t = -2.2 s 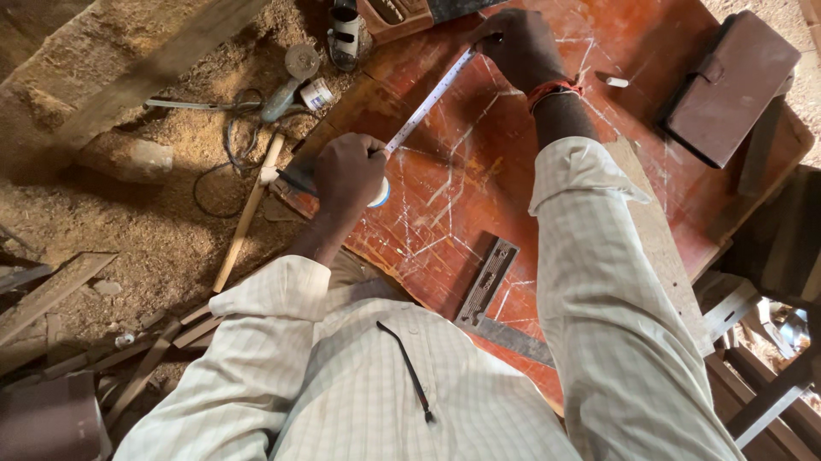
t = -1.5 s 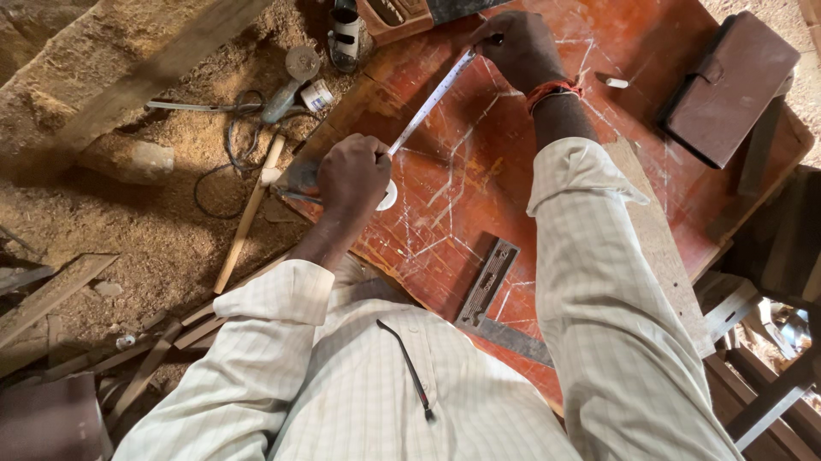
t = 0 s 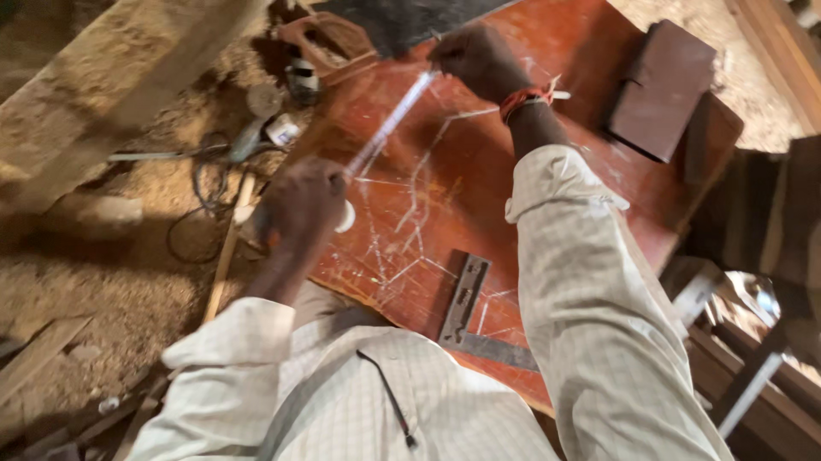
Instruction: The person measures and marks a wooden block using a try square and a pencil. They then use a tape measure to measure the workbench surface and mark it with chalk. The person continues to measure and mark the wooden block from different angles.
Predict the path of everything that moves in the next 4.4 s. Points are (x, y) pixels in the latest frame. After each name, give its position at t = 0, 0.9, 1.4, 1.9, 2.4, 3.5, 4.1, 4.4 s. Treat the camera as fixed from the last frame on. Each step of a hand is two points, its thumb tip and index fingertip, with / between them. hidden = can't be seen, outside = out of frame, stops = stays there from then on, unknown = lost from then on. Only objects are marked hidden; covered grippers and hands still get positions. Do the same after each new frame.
tape measure: (346, 211) (431, 78) (428, 76) (430, 76) (426, 73) (421, 77) (389, 109) (407, 104)
short pencil: hidden (533, 37) (537, 34) (542, 33) hidden hidden (588, 91) (613, 142)
left hand: (341, 169)/(342, 170) (389, 73)/(392, 73) (390, 73)/(386, 73) (391, 72)/(393, 74) (390, 71)/(388, 74) (386, 76)/(385, 76) (419, 81)/(412, 74) (440, 83)/(433, 77)
right hand: (442, 62)/(439, 53) (526, 59)/(523, 49) (526, 52)/(524, 42) (530, 53)/(527, 43) (530, 51)/(525, 46) (522, 56)/(517, 49) (570, 114)/(562, 99) (573, 166)/(597, 143)

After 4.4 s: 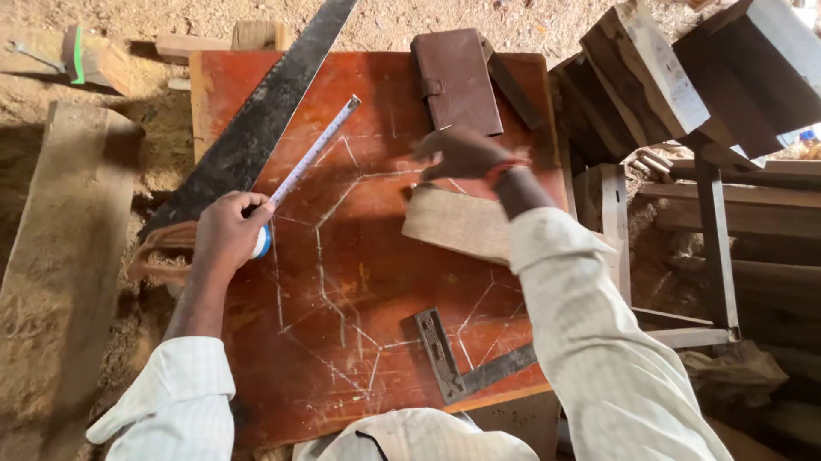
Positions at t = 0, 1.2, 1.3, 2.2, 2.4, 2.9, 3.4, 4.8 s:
tape measure: (262, 238) (356, 136) (354, 136) (364, 140) (364, 141) (365, 138) (363, 141) (396, 258)
angle-cut wooden block: (468, 225) (468, 225) (468, 225) (468, 225) (468, 225) (468, 225) (468, 225) (514, 231)
brown leather phone case: (457, 82) (538, 151) (536, 150) (545, 151) stops
short pencil: (440, 132) (574, 141) (557, 138) (452, 116) (452, 117) (453, 113) (456, 109) hidden
left hand: (271, 205)/(265, 202) (333, 133)/(332, 133) (332, 135)/(330, 135) (338, 137)/(335, 133) (339, 138)/(335, 133) (339, 134)/(335, 130) (333, 138)/(332, 144) (402, 226)/(400, 226)
right hand: (428, 172)/(431, 141) (518, 174)/(570, 131) (514, 143)/(513, 131) (457, 130)/(451, 129) (457, 130)/(454, 132) (459, 129)/(453, 128) (457, 125)/(453, 123) (609, 252)/(617, 228)

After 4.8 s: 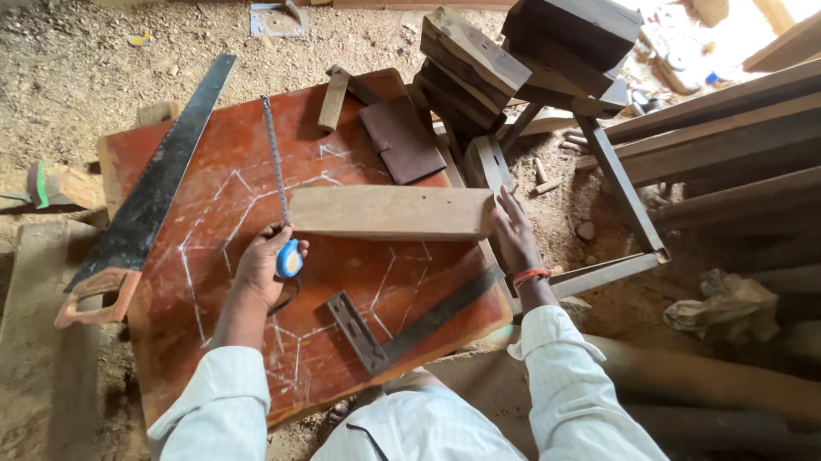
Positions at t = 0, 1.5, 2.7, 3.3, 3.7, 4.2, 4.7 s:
tape measure: (289, 259) (295, 268) (351, 239) (338, 244) stops
angle-cut wooden block: (391, 213) (354, 239) stops
short pencil: hidden (503, 245) (445, 199) (453, 199) stops
left hand: (287, 229)/(288, 230) (275, 279)/(273, 275) (332, 246)/(326, 244) (314, 248)/(310, 248) stops
right hand: (496, 215)/(503, 192) (494, 241)/(493, 230) (437, 208)/(436, 204) (445, 212)/(445, 207) stops

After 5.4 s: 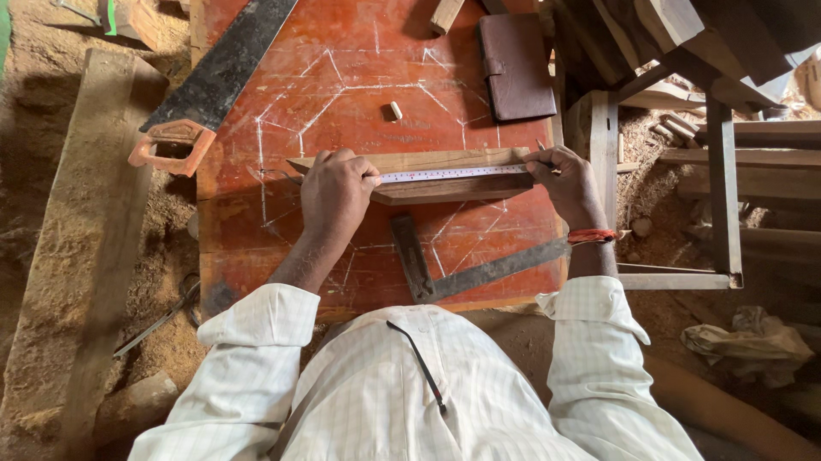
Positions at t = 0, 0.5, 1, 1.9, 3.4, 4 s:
tape measure: (403, 177) (404, 189) (373, 261) hidden (258, 265) (258, 265)
angle-cut wooden block: (426, 177) (426, 177) (426, 177) (426, 177) (416, 196) (418, 167)
short pencil: (545, 154) (545, 153) (442, 233) (437, 268) (537, 201) (520, 149)
left hand: (378, 178)/(372, 181) (375, 190)/(369, 192) (356, 261)/(352, 256) (330, 261)/(325, 230) (375, 226)/(351, 158) (352, 195)/(351, 127)
right hand: (530, 165)/(528, 161) (530, 171)/(529, 169) (438, 256)/(434, 242) (430, 288)/(428, 274) (509, 210)/(523, 188) (509, 155)/(516, 136)

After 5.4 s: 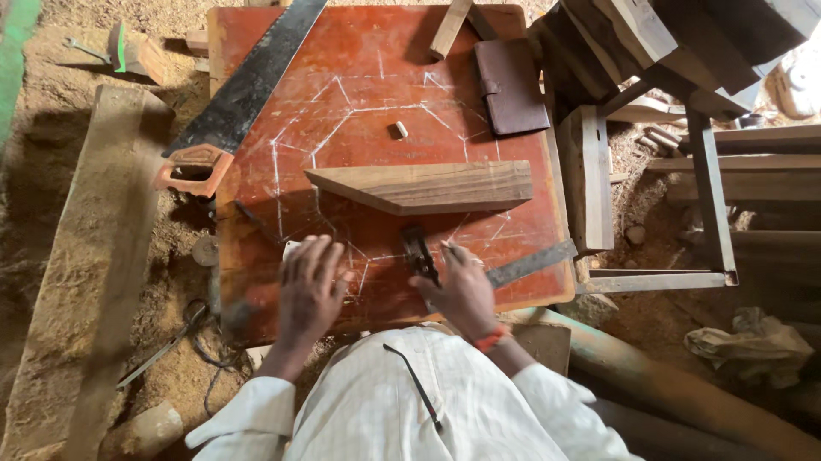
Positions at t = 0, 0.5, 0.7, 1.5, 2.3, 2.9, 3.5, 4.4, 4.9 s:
angle-cut wooden block: (426, 187) (426, 187) (426, 187) (426, 187) (426, 187) (426, 187) (487, 204) (426, 186) (438, 224)
metal try square: (494, 273) (484, 255) (532, 265) (368, 220) (412, 212) (551, 164) (629, 224) (643, 250) (581, 228)
left hand: (350, 271)/(337, 244) (371, 295)/(374, 280) (396, 308)/(399, 299) (390, 277)/(387, 275) (438, 307)/(444, 271) (459, 217)/(466, 235) (460, 204)/(501, 217) (387, 193)/(394, 146) (408, 248)/(407, 208)
right hand: (418, 282)/(447, 246) (444, 271)/(462, 241) (510, 313)/(554, 283) (451, 310)/(463, 267) (439, 290)/(440, 252) (542, 253)/(557, 221) (599, 296)/(634, 271) (610, 318)/(647, 296) (568, 295)/(591, 264)

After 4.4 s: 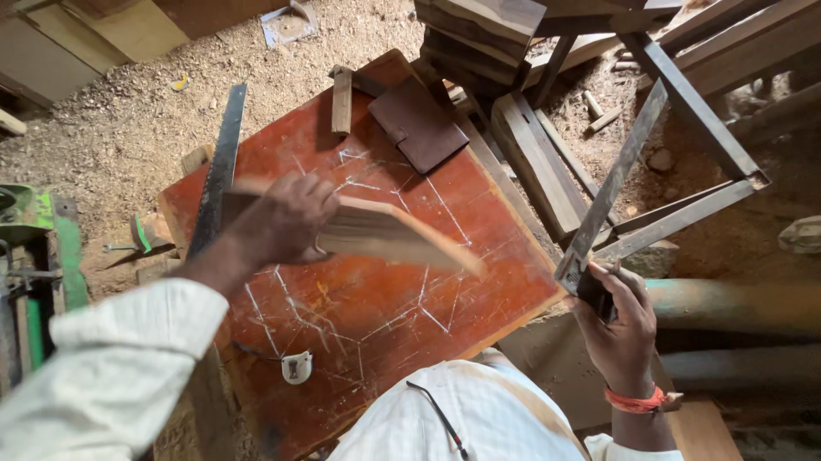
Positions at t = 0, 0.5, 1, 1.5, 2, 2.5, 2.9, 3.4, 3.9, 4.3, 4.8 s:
angle-cut wooden block: (359, 230) (392, 256) stops
metal try square: (603, 211) (525, 209) (416, 240) (403, 228) (434, 205) (431, 201) (431, 204) (435, 201) (435, 198) stops
short pencil: hidden hidden hidden hidden (518, 246) (503, 230) (495, 235) (477, 233) (466, 229) (471, 253) hidden
left hand: (335, 245)/(325, 203) (376, 284)/(361, 249) (446, 339)/(436, 267) (409, 316)/(413, 271) (430, 295)/(449, 256) (420, 293)/(438, 259) (421, 299)/(455, 255) (423, 292)/(456, 251) stops
right hand: (568, 297)/(594, 267) (518, 288)/(531, 252) (432, 317)/(436, 279) (519, 262)/(516, 255) (525, 253)/(522, 238) (513, 241)/(506, 219) (498, 246)/(497, 227) (480, 241)/(473, 225) (469, 235)/(465, 225) (477, 254)/(474, 248) (467, 231)/(461, 222)

